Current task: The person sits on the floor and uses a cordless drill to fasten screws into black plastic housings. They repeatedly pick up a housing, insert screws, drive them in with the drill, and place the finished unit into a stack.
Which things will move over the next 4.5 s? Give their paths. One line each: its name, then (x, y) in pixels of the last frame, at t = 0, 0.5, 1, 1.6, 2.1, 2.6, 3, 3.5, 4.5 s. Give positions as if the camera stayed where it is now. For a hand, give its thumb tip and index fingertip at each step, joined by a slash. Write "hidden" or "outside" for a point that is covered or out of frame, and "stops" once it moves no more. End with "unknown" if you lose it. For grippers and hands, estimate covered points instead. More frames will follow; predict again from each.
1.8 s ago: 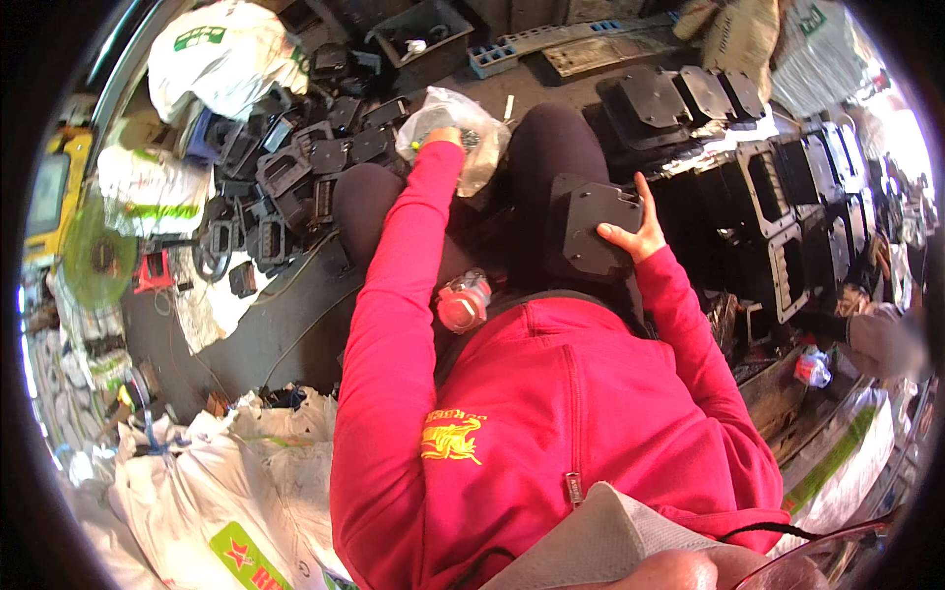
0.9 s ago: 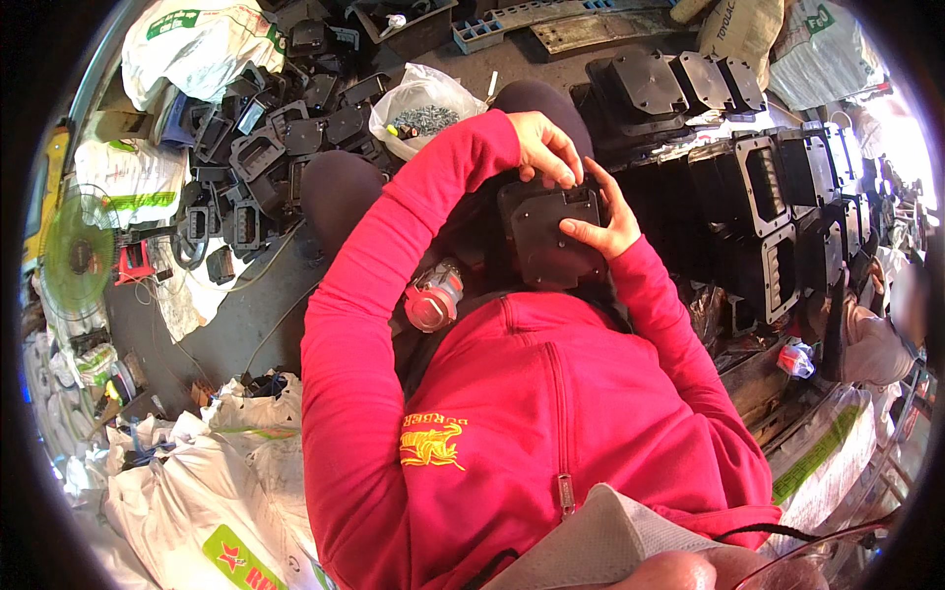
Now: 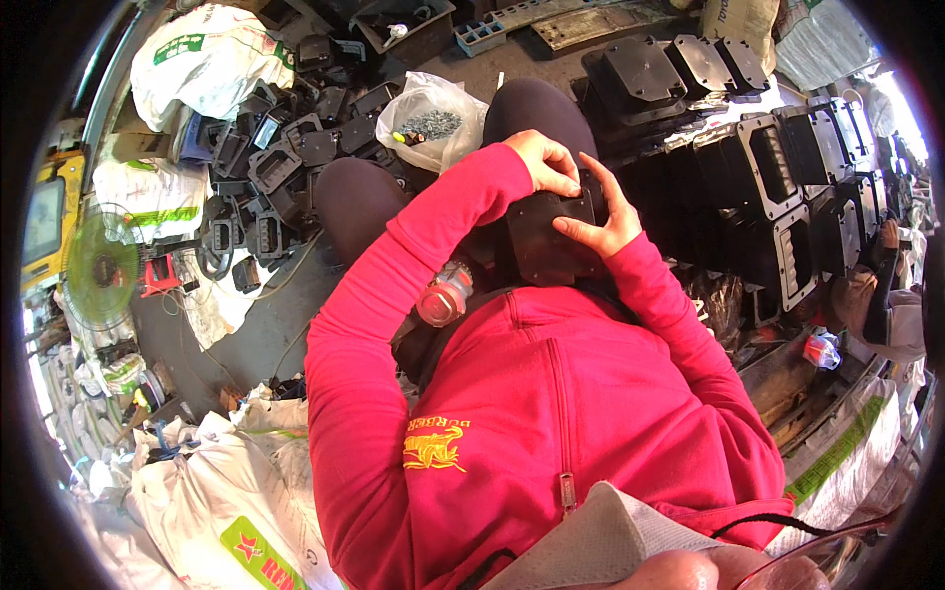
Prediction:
black plastic housing: (557, 232) (562, 238) (560, 241) (569, 240) (573, 238) (576, 244) (578, 239) stops
grey and red cordless drill: (444, 295) (444, 295) (442, 293) (485, 274) (493, 263) (513, 248) (513, 241) (530, 238) (401, 163)
left hand: (573, 194)/(569, 185) (562, 185)/(565, 179) (441, 314)/(424, 272) (497, 318)/(488, 221) (499, 299)/(504, 208) (517, 289)/(530, 207) (503, 291)/(529, 209) (527, 282)/(535, 198) (412, 152)/(412, 153)
right hand: (558, 228)/(588, 158) (567, 227)/(584, 180) (563, 232)/(575, 197) (559, 231)/(569, 200) (559, 233)/(567, 201) (555, 234)/(563, 202) (557, 246)/(560, 202) (561, 235)/(565, 197) (571, 177)/(569, 125)

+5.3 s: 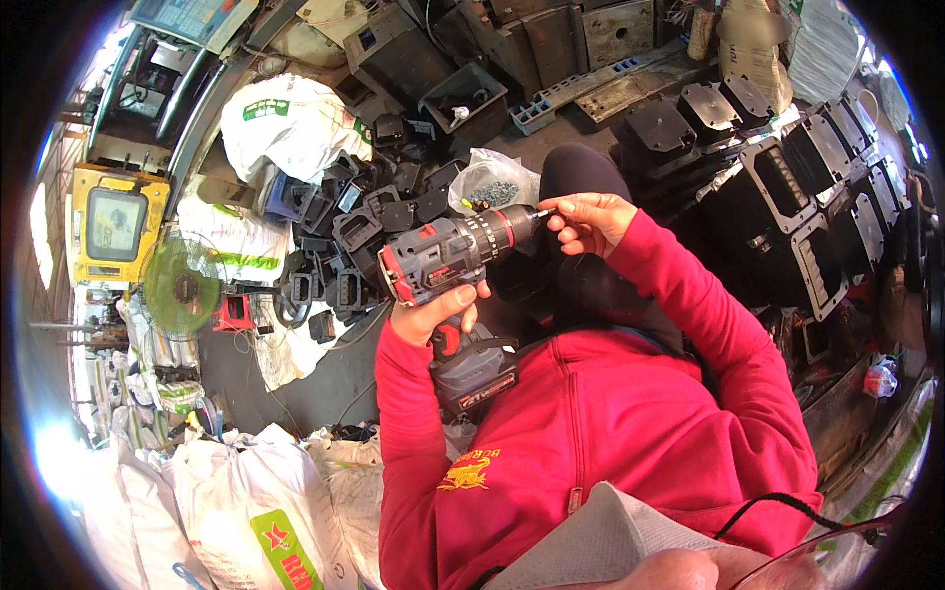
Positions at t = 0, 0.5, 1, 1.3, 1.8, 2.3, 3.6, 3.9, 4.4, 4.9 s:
black plastic housing: (605, 283) (605, 283) (605, 283) (605, 283) (605, 283) (610, 273) (630, 278) (630, 280) (625, 285) (619, 289)
grey and red cordless drill: (450, 265) (467, 286) (493, 297) (497, 299) (485, 303) (474, 307) (536, 295) (534, 303) (544, 304) (537, 320)
small silver screw: (552, 211) (572, 214) (576, 212) (575, 214) (578, 217) (589, 232) (616, 243) (618, 249) (616, 246) (610, 261)
left hand: (469, 291)/(473, 258) (489, 318)/(483, 291) (514, 325)/(497, 255) (479, 318)/(487, 257) (508, 334)/(484, 264) (490, 335)/(486, 284) (535, 320)/(546, 253) (540, 323)/(539, 261) (542, 331)/(553, 255) (543, 340)/(541, 281)
right hand: (567, 201)/(544, 204) (582, 199)/(558, 187) (585, 201)/(563, 190) (583, 202)/(563, 193) (593, 212)/(572, 199) (653, 266)/(643, 287) (619, 242)/(619, 259) (619, 242)/(627, 261) (610, 242)/(628, 261) (604, 248)/(623, 264)

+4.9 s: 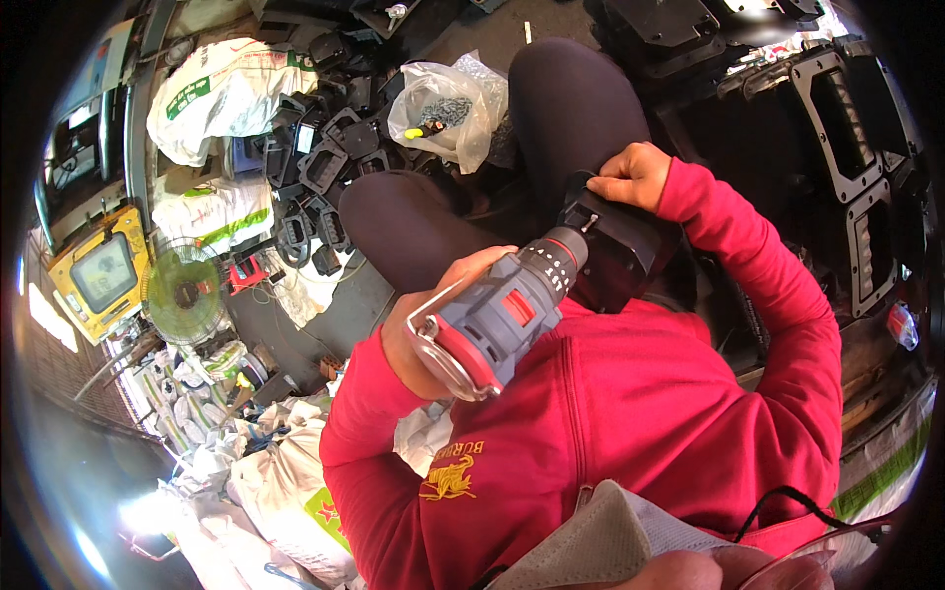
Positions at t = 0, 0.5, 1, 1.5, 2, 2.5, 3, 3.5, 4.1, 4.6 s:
black plastic housing: (611, 242) (616, 242) (611, 269) (611, 269) (611, 269) (611, 269) (611, 269) (606, 223) (599, 237) (599, 237)
grey and red cordless drill: (499, 313) (526, 319) (478, 310) (491, 311) (485, 306) (492, 302) (489, 330) (467, 300) (474, 295) (475, 292)
small silver screw: (594, 218) (593, 216) (593, 214) (621, 198) (611, 189) (603, 190) (597, 204) (570, 208) stops
left hand: (507, 341)/(503, 253) (536, 343)/(538, 266) (498, 342)/(490, 260) (507, 339)/(493, 255) (501, 329)/(486, 250) (496, 314)/(479, 238) (497, 345)/(476, 267) (482, 331)/(475, 261) (483, 323)/(488, 256) (487, 323)/(494, 261)
right hand: (590, 184)/(618, 199) (593, 178)/(613, 198) (648, 127)/(625, 115) (653, 149)/(586, 123) (621, 174)/(597, 111) (613, 175)/(589, 125) (599, 179)/(574, 135) (583, 208)/(581, 125) (580, 229)/(568, 177) (580, 230)/(566, 177)

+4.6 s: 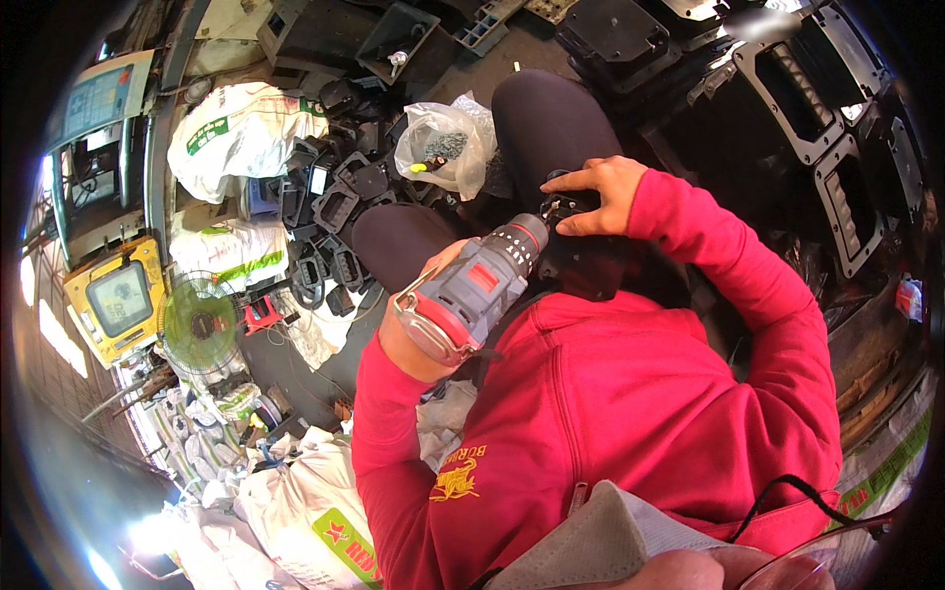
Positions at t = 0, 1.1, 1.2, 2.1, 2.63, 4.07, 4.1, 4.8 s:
black plastic housing: (585, 239) (593, 242) (593, 243) (589, 241) (595, 218) (568, 271) stops
grey and red cordless drill: (472, 288) (498, 283) (488, 277) (494, 275) (392, 198) (386, 324) (385, 326) (393, 324)
left hand: (485, 318)/(487, 258) (500, 318)/(500, 242) (500, 304)/(508, 237) (499, 281)/(499, 230) (406, 190)/(404, 184) (410, 357)/(399, 305) (410, 357)/(400, 309) (416, 355)/(409, 311)
right hand: (566, 233)/(551, 189) (574, 231)/(555, 191) (573, 236)/(559, 194) (576, 229)/(558, 188) (616, 201)/(614, 146) (512, 184)/(494, 186) (511, 186)/(494, 189) (504, 194)/(493, 208)

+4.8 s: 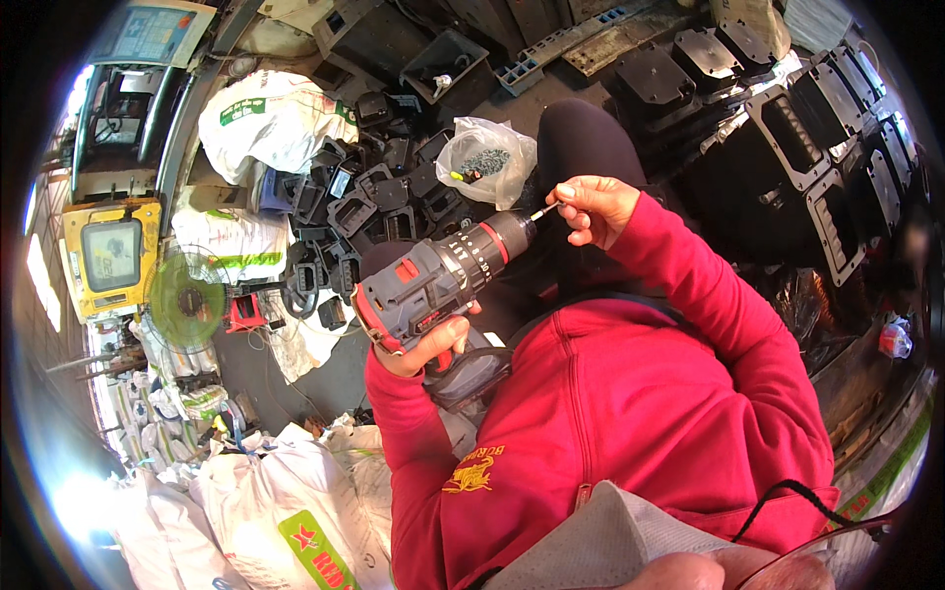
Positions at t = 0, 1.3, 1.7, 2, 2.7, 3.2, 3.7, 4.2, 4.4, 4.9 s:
black plastic housing: (605, 260) (605, 260) (605, 260) (605, 260) (605, 260) (596, 230) (597, 227) (602, 223) (600, 226) (593, 224)
grey and red cordless drill: (439, 289) (443, 302) (462, 313) (458, 301) (446, 304) (466, 302) (519, 284) (529, 278) (529, 278) (530, 291)
small silver screw: (555, 205) (560, 212) (562, 218) (561, 210) (550, 204) (570, 211) (604, 216) (607, 214) (606, 218) (601, 226)
left hand: (458, 323)/(456, 281) (462, 339)/(449, 285) (485, 341)/(469, 267) (484, 341)/(460, 277) (462, 334)/(452, 299) (485, 334)/(466, 278) (536, 323)/(531, 249) (536, 300)/(543, 241) (528, 296)/(542, 246) (534, 324)/(529, 259)
right hand: (562, 186)/(548, 199) (561, 190)/(555, 203) (566, 203)/(557, 207) (568, 195)/(558, 196) (582, 220)/(604, 205) (631, 191)/(628, 204) (624, 211)/(621, 214) (615, 202)/(620, 216) (603, 205)/(617, 222) (599, 211)/(616, 229)

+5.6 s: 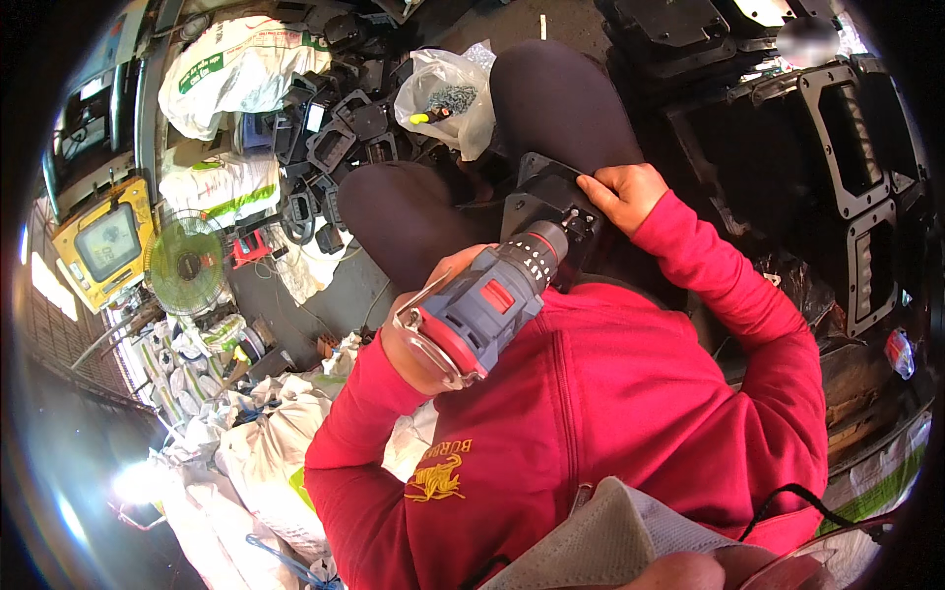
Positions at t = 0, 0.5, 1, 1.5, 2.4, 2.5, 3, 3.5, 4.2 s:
black plastic housing: (552, 215) (554, 254) (486, 231) (228, 352) hidden hidden hidden hidden hidden
grey and red cordless drill: (483, 305) (502, 299) (490, 303) (472, 287) stops
left hand: (500, 337)/(498, 260) (506, 324)/(507, 234) (491, 323)/(477, 264) (344, 248)/(371, 227) (357, 146)/(351, 130) (410, 164)/(397, 143) (422, 178)/(411, 161) (425, 190)/(417, 175) (525, 217)/(517, 162)
right hand: (579, 180)/(600, 196) (586, 169)/(604, 184) (634, 100)/(625, 115) (470, 97)/(454, 122) (599, 69)/(578, 74) (582, 81)/(569, 85) unknown

